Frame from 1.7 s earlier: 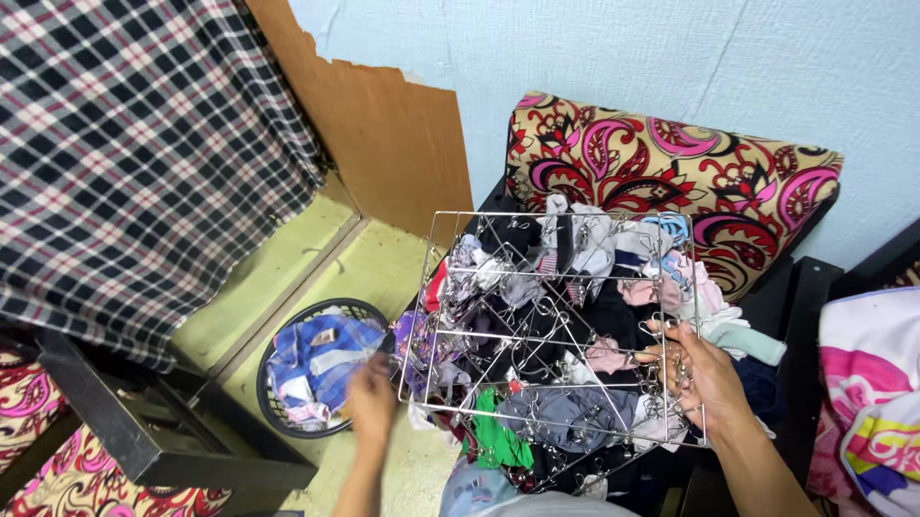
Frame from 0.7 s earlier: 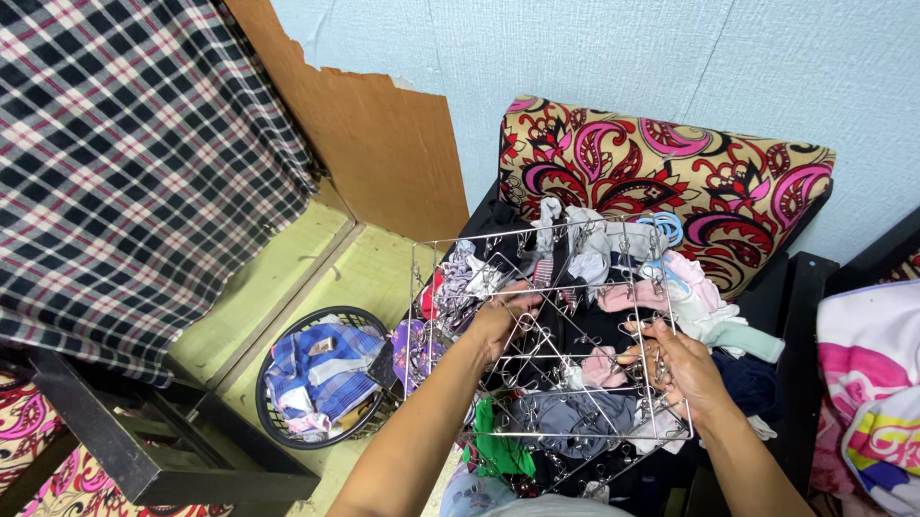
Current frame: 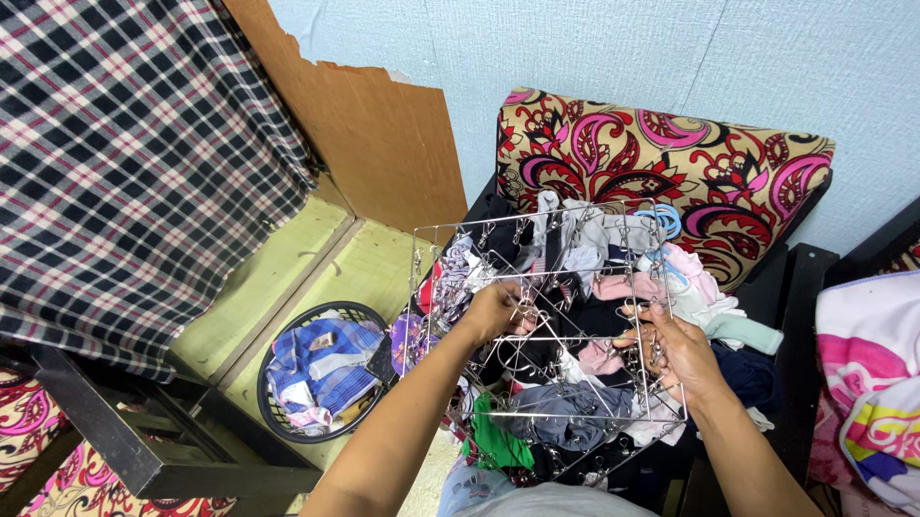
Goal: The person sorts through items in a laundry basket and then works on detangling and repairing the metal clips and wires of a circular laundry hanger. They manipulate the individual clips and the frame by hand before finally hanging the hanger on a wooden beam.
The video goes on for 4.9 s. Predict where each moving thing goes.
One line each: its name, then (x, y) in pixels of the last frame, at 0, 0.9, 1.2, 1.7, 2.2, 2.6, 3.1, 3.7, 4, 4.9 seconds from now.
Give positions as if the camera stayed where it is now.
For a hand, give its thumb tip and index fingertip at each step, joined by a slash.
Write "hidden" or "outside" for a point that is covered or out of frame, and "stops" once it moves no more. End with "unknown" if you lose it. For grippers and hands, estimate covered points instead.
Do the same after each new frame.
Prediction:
metal wire clip hanger: (540, 319) (537, 309) (523, 288) (455, 255) (347, 265) (283, 305) (203, 315) (113, 306) (110, 304) (144, 306)
small pink sock: (599, 358) (599, 348) (581, 358) (523, 296) (453, 296) (397, 322) (340, 317) (258, 333) stops
small pink sock: (627, 286) (628, 281) (579, 282) (505, 233) (418, 247) (353, 254) (248, 280) (137, 296) (164, 262) (225, 260)
left hand: (525, 308)/(529, 301) (511, 288)/(507, 289) (498, 267)/(491, 265) (423, 211)/(438, 222) (310, 222)/(323, 244) (236, 256)/(258, 272) (143, 274)/(176, 293) (69, 277)/(107, 301) (70, 271)/(101, 290) (128, 273)/(147, 280)
right hand: (654, 307)/(625, 314) (654, 305)/(625, 310) (664, 284)/(630, 289) (588, 223)/(549, 240) (504, 231)/(479, 246) (415, 293)/(403, 276) (290, 309)/(278, 296) (202, 295)/(198, 289) (243, 295)/(234, 278) (202, 256)/(214, 246)

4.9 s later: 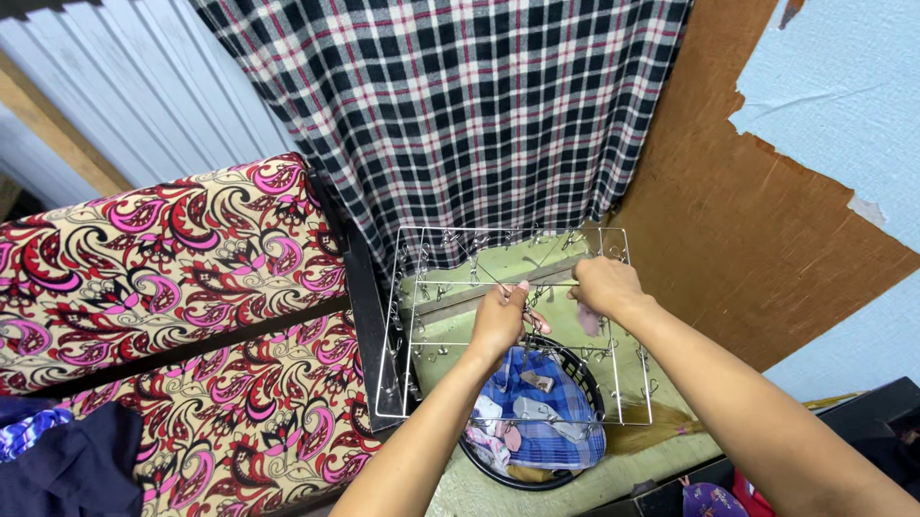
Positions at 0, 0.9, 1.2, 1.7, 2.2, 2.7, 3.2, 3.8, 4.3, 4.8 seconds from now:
metal wire clip hanger: (512, 319) (509, 332) (507, 319) (536, 302) (528, 311) (528, 323) (519, 316) (532, 310) (566, 312) (560, 310)
small pink sock: (586, 313) (573, 422) stops
loose metal clip: hidden hidden hidden hidden hidden (560, 312) (595, 402) (558, 388) (534, 326) (535, 325)
left hand: (524, 283)/(527, 295) (494, 275)/(519, 296) (492, 263)/(515, 286) (496, 229)/(523, 276) (507, 340)/(505, 333) (508, 349)/(508, 344) (496, 329)/(500, 327) (510, 326)/(507, 325) (531, 332)/(530, 330) (525, 330)/(523, 328)
right hand: (571, 297)/(583, 292) (610, 264)/(607, 257) (540, 376)/(542, 325) (570, 319)/(570, 313) (558, 324)/(558, 318) (564, 311)/(557, 307) (604, 404)/(587, 364) (568, 382)/(551, 368) (538, 326)/(522, 309) (547, 332)/(535, 320)

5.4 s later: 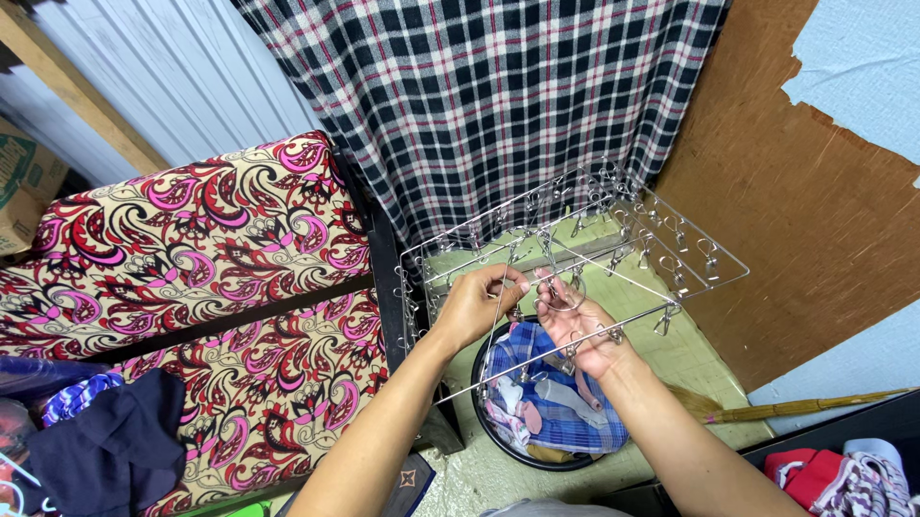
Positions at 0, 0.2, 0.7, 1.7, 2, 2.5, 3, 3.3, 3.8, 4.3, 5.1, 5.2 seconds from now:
metal wire clip hanger: (563, 270) (564, 270) (562, 272) (573, 260) (580, 266) (573, 255) (557, 247) (540, 265) (513, 276) (518, 275) (558, 268) (562, 267)
loose metal clip: (543, 284) (544, 289) (528, 305) (541, 283) (548, 284) (524, 280) (539, 291) (533, 284) (522, 272) (527, 278) (535, 289) (537, 286)
left hand: (525, 289)/(523, 286) (525, 290)/(524, 287) (524, 291)/(527, 267) (530, 286)/(536, 259) (532, 289)/(542, 261) (519, 285)/(535, 265) (518, 272)/(523, 255) (513, 274)/(515, 265) (509, 291)/(512, 281) (514, 290)/(517, 278) (524, 286)/(527, 258) (524, 286)/(526, 258)
right hand: (559, 284)/(541, 277) (556, 287)/(537, 278) (538, 302)/(527, 297) (555, 287)/(544, 275) (562, 288)/(549, 279) (538, 285)/(525, 274) (548, 284)/(538, 275) (630, 293)/(624, 283) (526, 279)/(524, 274) (559, 197)/(550, 190) (546, 299)/(535, 285) (544, 298)/(536, 281)

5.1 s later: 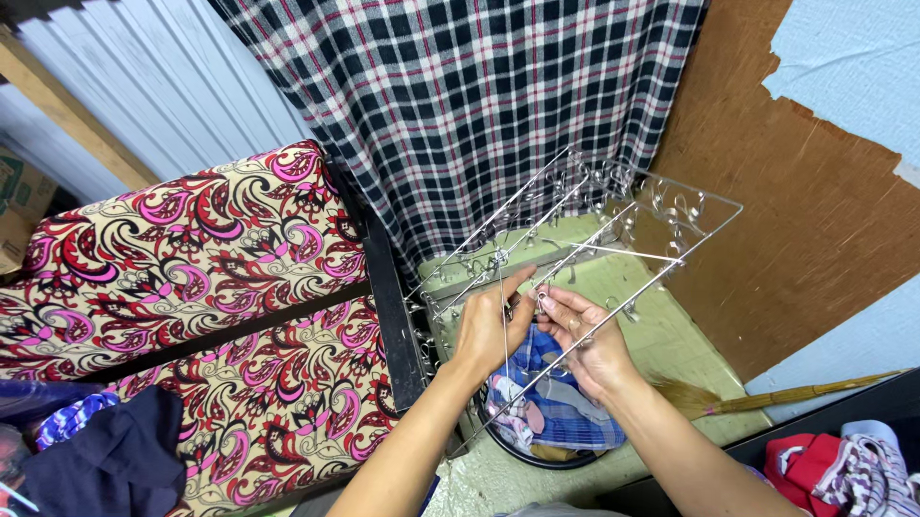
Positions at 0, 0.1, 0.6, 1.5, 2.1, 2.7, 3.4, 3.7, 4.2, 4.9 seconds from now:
metal wire clip hanger: (563, 273) (567, 271) (570, 267) (577, 271) (585, 284) (599, 300) (607, 279) (590, 272) (578, 271) (578, 275)
loose metal clip: (540, 294) (543, 291) (545, 291) (557, 286) (557, 302) (559, 319) (559, 307) (554, 305) (549, 308) (545, 317)
left hand: (531, 293)/(533, 264) (531, 293)/(531, 265) (533, 292)/(539, 263) (533, 299)/(539, 257) (536, 315)/(542, 294) (540, 332)/(545, 319) (541, 309)/(545, 302) (535, 300)/(538, 285) (540, 306)/(533, 288) (542, 308)/(535, 304)
right hand: (552, 304)/(540, 291) (551, 303)/(541, 287) (550, 300)/(545, 284) (569, 289)/(558, 290) (569, 300)/(560, 307) (573, 313)/(557, 326) (574, 309)/(552, 307) (562, 320)/(556, 303) (556, 315)/(548, 303) (549, 309)/(545, 303)

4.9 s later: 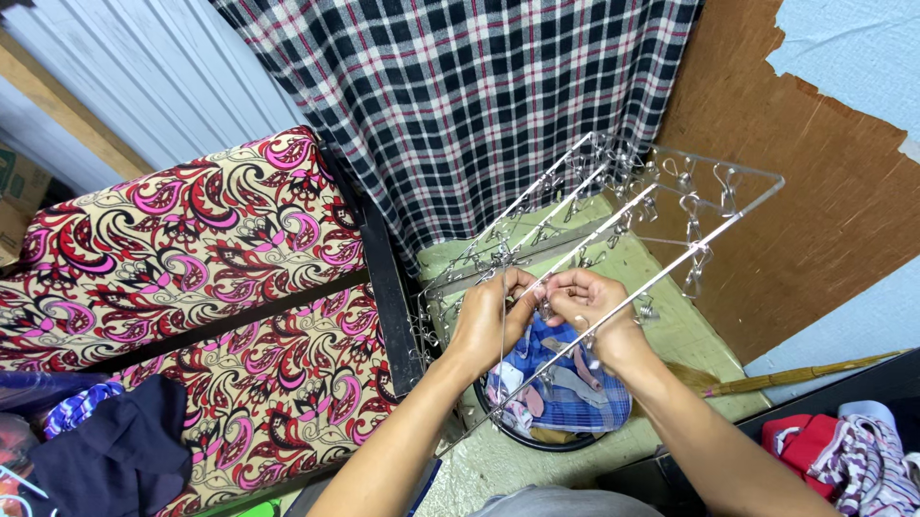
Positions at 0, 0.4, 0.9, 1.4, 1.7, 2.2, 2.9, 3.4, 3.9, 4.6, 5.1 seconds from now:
metal wire clip hanger: (578, 258) (576, 265) (575, 270) (575, 268) (580, 267) (587, 267) (587, 268) (582, 271) (581, 279) (564, 285) (548, 280)
left hand: (541, 292)/(534, 288) (538, 295)/(531, 291) (538, 301)/(532, 296) (539, 298)/(533, 298) (546, 291)/(546, 284) (552, 295)/(545, 290) (552, 303)/(539, 303) (551, 303)/(537, 309) (551, 301)/(536, 309) (544, 295)/(544, 315) (539, 299)/(542, 315)
right hand: (549, 293)/(544, 287) (550, 297)/(545, 295) (549, 303)/(550, 299) (552, 299)/(551, 295) (563, 286)/(567, 280) (567, 291)/(565, 290) (563, 296)/(557, 293) (561, 297)/(558, 294) (563, 295)/(558, 294) (552, 299)/(550, 300) (562, 290)/(559, 285)

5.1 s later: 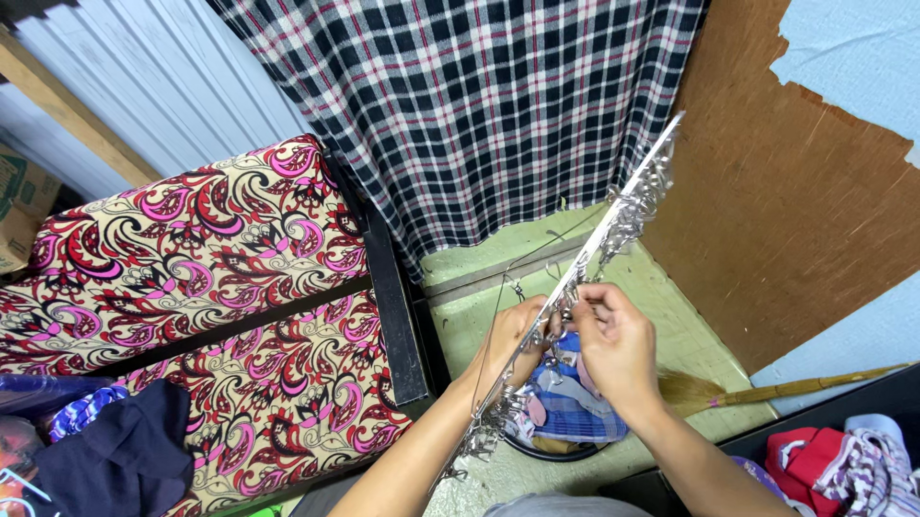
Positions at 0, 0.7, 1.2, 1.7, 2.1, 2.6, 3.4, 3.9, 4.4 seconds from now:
metal wire clip hanger: (561, 294) (492, 318) (378, 351) (356, 374) (336, 380) (336, 375) (332, 382) (335, 379) (340, 385)
loose metal clip: (569, 303) (583, 312) (416, 338) (335, 335) (358, 337) (328, 363) (320, 381) (325, 382) (331, 385)
left hand: (552, 313)/(554, 330) (477, 334)/(478, 324) (377, 354)/(373, 348) (359, 394)/(368, 375) (265, 406)/(284, 396) (305, 385)/(306, 381) (320, 384)/(320, 386) stops
right hand: (575, 304)/(571, 300) (588, 296)/(578, 296) (419, 321)/(408, 327) (329, 323)/(326, 326) (354, 329)/(352, 332) (328, 368)/(330, 366) (324, 384)/(322, 375) (328, 382)/(328, 377) (334, 385)/(333, 382)

